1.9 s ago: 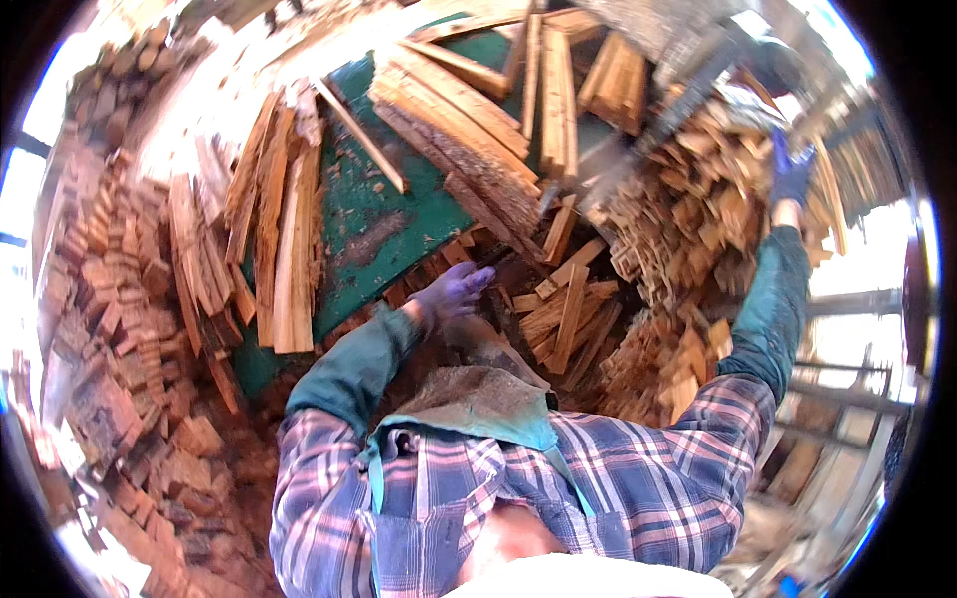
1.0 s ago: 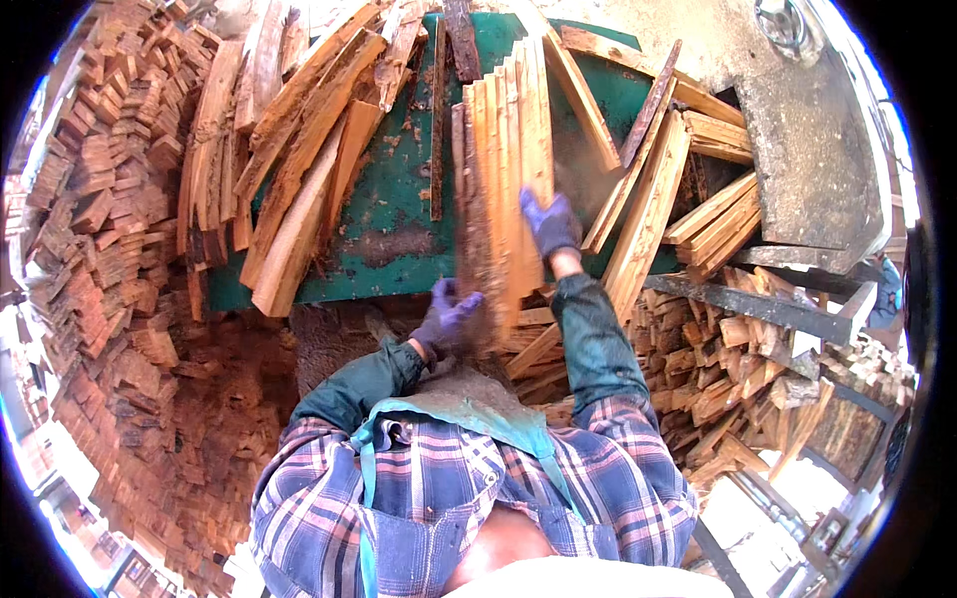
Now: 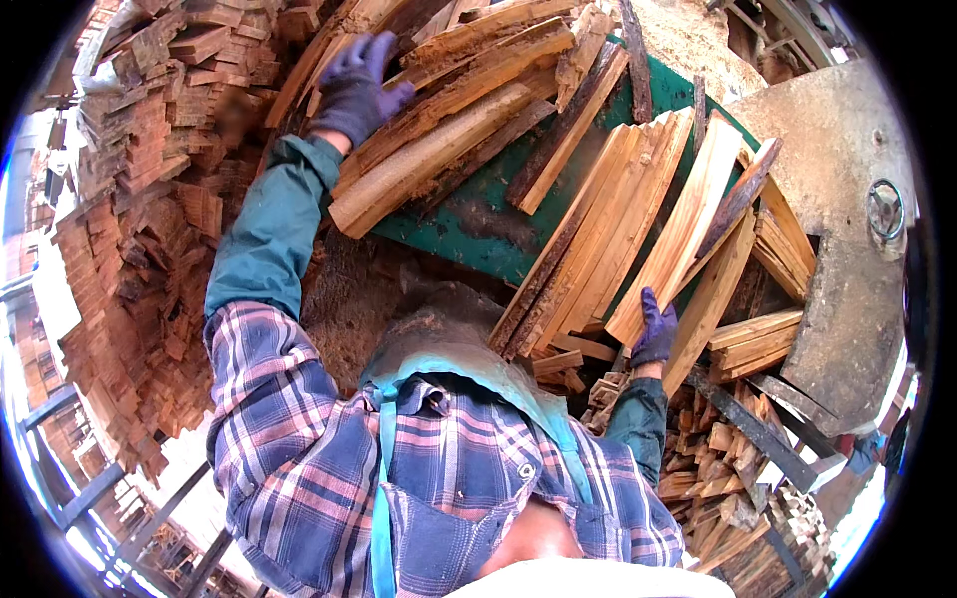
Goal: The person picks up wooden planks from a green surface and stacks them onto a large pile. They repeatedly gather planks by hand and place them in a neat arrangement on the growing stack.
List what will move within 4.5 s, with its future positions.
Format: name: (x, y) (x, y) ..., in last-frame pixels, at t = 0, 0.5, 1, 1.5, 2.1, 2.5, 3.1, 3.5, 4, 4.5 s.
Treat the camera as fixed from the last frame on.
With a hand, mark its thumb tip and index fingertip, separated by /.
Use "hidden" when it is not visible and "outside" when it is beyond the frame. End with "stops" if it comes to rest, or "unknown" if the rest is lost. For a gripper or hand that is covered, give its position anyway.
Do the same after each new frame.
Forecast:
bundle of orange planks: (595, 239) (595, 239) (595, 239) (595, 239) (595, 239) (595, 239) (573, 197) (586, 51) (586, 186) (540, 191)
broad pale plank: (680, 232) (661, 240) (646, 236) (659, 242) (727, 264) (712, 250) stops
rounded grey-brown slab: (426, 157) (464, 133) (456, 129) (452, 13) (476, 41) stops
left hand: (416, 92)/(396, 44) (412, 199)/(412, 142) (389, 177)/(394, 137) (426, 73)/(420, 34) (542, 218)/(545, 188) (558, 232)/(554, 199) (554, 198)/(532, 160) (517, 194)/(510, 139) (571, 215)/(548, 180) (513, 238)/(464, 180)
right hand: (647, 289)/(651, 285) (634, 293)/(635, 296) (622, 283)/(627, 294) (645, 312)/(643, 315) (710, 344)/(716, 349) (626, 234)/(639, 217) (602, 204)/(591, 184) (579, 212)/(630, 137) (578, 228)/(541, 210) (540, 240)/(515, 227)

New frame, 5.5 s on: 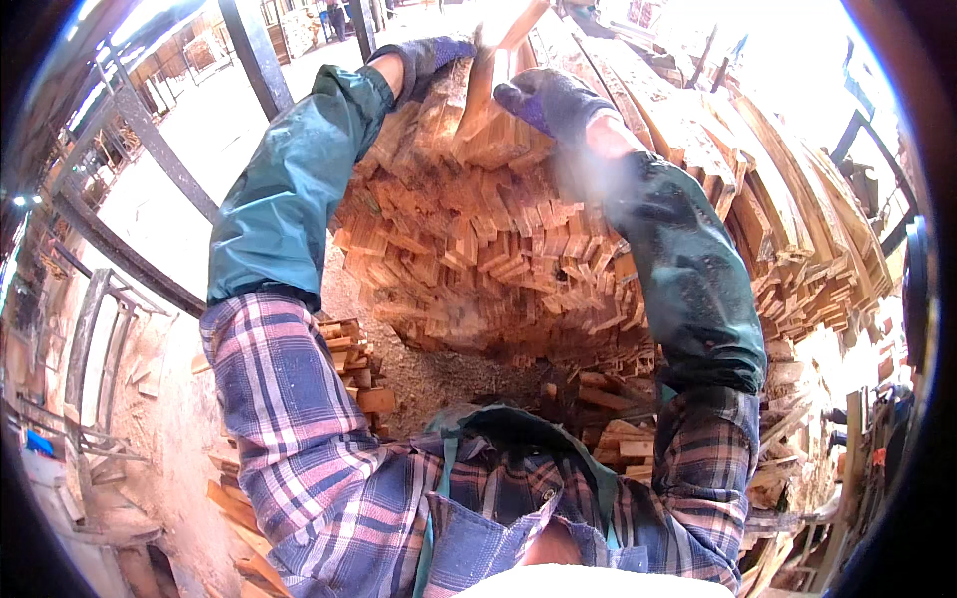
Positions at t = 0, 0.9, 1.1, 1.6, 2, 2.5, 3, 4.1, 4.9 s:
thick bark-edged plank: (501, 52) (692, 348) (708, 403) (634, 550) (601, 587) outside stops
smooth tan plank: hidden hidden hidden (673, 452) (654, 434) (668, 425) (737, 393) (688, 362) (761, 110)
left hand: (467, 52)/(464, 51) (679, 123)/(713, 90) (701, 425)/(737, 403) (633, 475)/(673, 451) (655, 446)/(695, 427) (660, 432)/(698, 409) (673, 387)/(709, 363) (705, 348)/(701, 383) (770, 123)/(768, 120)
right hand: (500, 93)/(511, 87) (731, 286)/(720, 232) (746, 448)/(750, 416) (676, 585)/(669, 552) (616, 590)/(620, 572) outside outside (692, 427)/(676, 419) (780, 155)/(782, 148)

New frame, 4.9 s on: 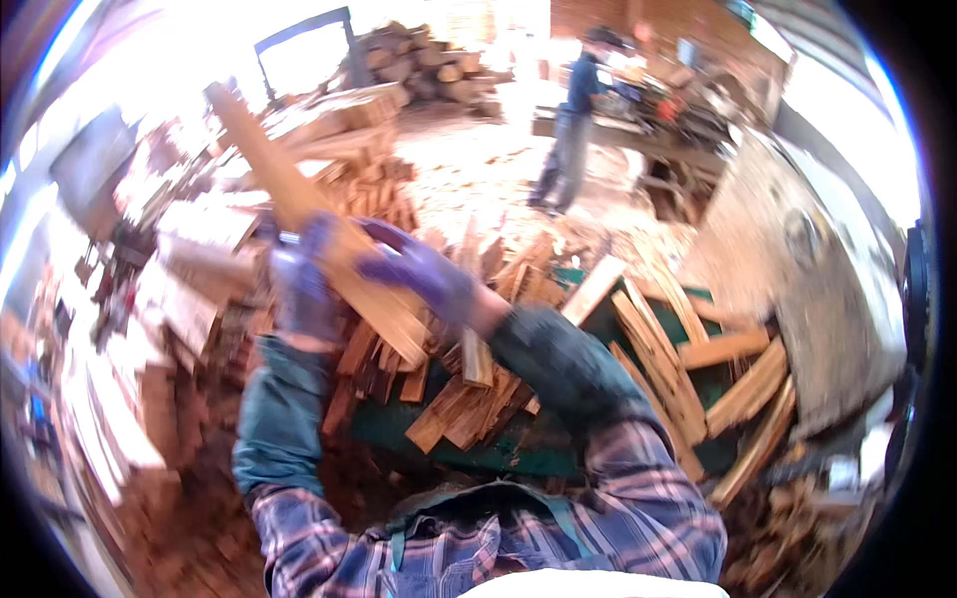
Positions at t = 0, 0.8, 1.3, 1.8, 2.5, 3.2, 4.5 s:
broad pale plank: (617, 425) (617, 425) (617, 425) (529, 335) (514, 310) (514, 310) hidden
narrow wooden strip: (604, 445) (604, 445) (612, 371) (559, 319) hidden hidden hidden
knotty pale planks: (661, 359) (661, 359) (671, 386) (560, 374) (607, 340) (647, 405) (653, 411)
left hand: (333, 223)/(328, 205) (586, 475)/(575, 451) (610, 406)/(601, 401) (564, 285)/(554, 285) (472, 260)/(470, 273) (630, 380)/(624, 369) (602, 388)/(596, 369)
right hand: (376, 270)/(365, 225) (665, 403)/(692, 383) (656, 428)/(667, 432) (577, 357)/(573, 354) (615, 365)/(606, 370) (636, 442)/(625, 441) (661, 436)/(632, 435)

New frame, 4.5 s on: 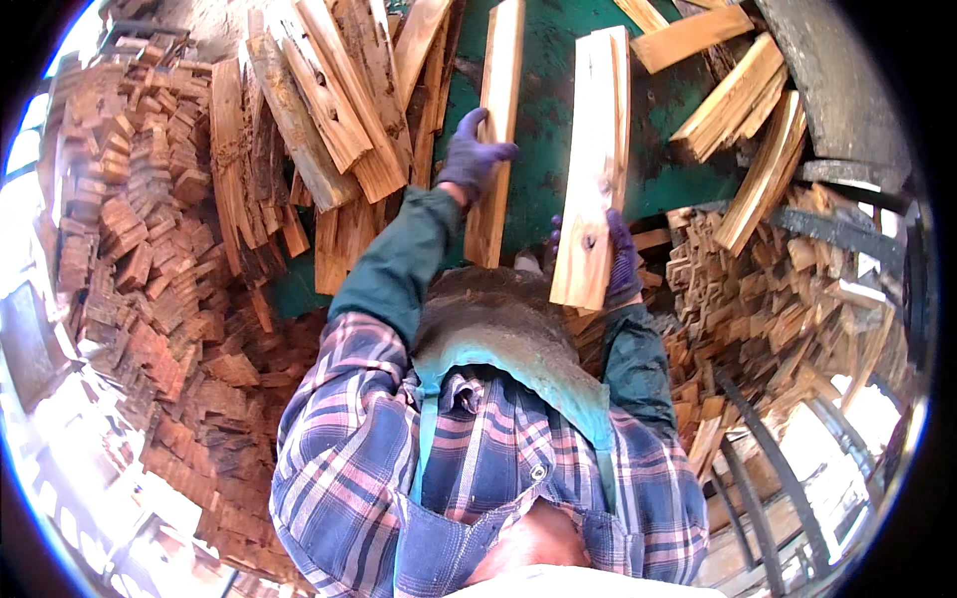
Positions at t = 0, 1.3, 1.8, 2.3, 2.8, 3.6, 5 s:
thick bark-edged plank: (766, 172) (766, 172) (756, 171) (748, 168) (733, 147) hidden hidden
knotty pale planks: (594, 172) (333, 108) hidden hidden hidden hidden hidden
wide golden plank: (691, 37) (691, 37) (691, 37) (698, 27) (646, 5) stops
bunch of split planks: (733, 100) (733, 100) (733, 100) (733, 100) (731, 83) (600, 97) (554, 103)
left hand: (509, 143)/(494, 114) (322, 117)/(329, 99) (635, 68)/(633, 39) (643, 50)/(655, 22) (727, 115)/(729, 68) (557, 110)/(552, 76) (531, 171)/(540, 117)
right hand: (616, 212)/(573, 206) (406, 183)/(413, 174) (747, 179)/(775, 194) (765, 201)/(759, 199) (739, 149)/(737, 153) (678, 157)/(671, 159) (840, 158)/(828, 135)

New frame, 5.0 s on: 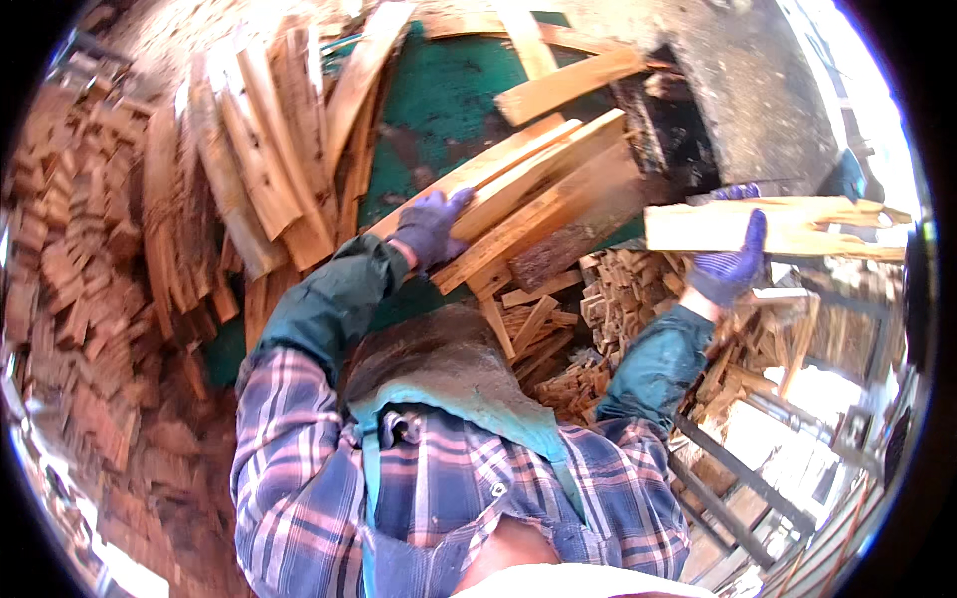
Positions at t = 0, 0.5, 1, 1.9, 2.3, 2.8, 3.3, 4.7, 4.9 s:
plank with dark knots: hidden (519, 207) (519, 207) (575, 255) (583, 267) (530, 224) (486, 210) hidden hidden
flat light plank: (538, 217) (538, 217) (538, 217) (478, 174) (489, 178) (473, 139) (436, 197) hidden hidden
bunch of split planks: (486, 179) (371, 146) (232, 188) (231, 163) hidden hidden hidden hidden hidden
left hand: (463, 244)/(472, 193) (351, 222)/(327, 167) (230, 244)/(232, 216) (486, 244)/(480, 195) (458, 215)/(456, 194) (438, 233)/(435, 168) (440, 259)/(420, 203) unknown
right hand: (749, 210)/(739, 189) (367, 167)/(407, 121) (238, 213)/(243, 204) (585, 253)/(572, 253) (599, 263)/(586, 257) (535, 221)/(530, 215) (481, 214)/(485, 206) unknown

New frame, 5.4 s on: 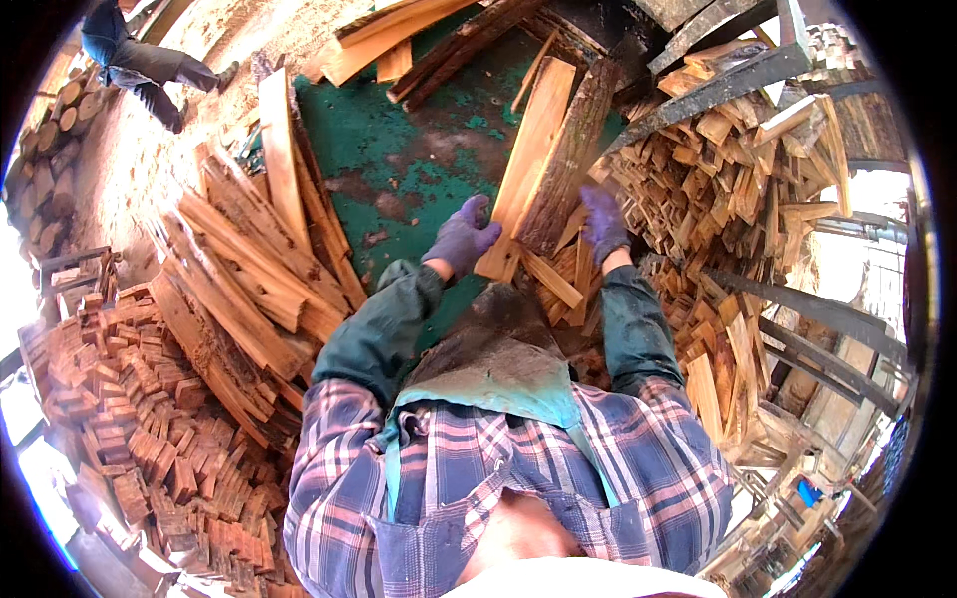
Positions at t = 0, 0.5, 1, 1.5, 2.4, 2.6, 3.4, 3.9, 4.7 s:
dark bark-covered slab: (571, 157) (536, 158) (199, 362) hidden hidden hidden hidden hidden hidden
flat orange plank: (526, 164) (494, 163) (441, 202) (467, 188) (553, 148) (556, 154) (522, 157) (580, 174) (427, 209)
wide golden plank: (381, 37) (381, 37) (381, 37) (381, 37) (381, 37) (421, 67) (444, 135) (444, 135) hidden
pale plank with bark underside: hidden hidden hidden hidden (386, 21) (386, 21) (386, 21) (378, 15) (332, 216)
left hand: (496, 224)/(480, 199) (480, 240)/(473, 226) (223, 306)/(219, 297) (353, 165)/(338, 132) (386, 78)/(389, 37) (413, 112)/(400, 85) (470, 97)/(474, 114) (389, 68)/(371, 63) (373, 306)/(365, 275)
right hand: (572, 184)/(573, 188) (493, 234)/(480, 230) (390, 257)/(388, 232) (453, 204)/(478, 158) (549, 155)/(546, 156) (549, 148)/(538, 154) (532, 162)/(525, 130) (586, 182)/(583, 177) (439, 196)/(438, 176)

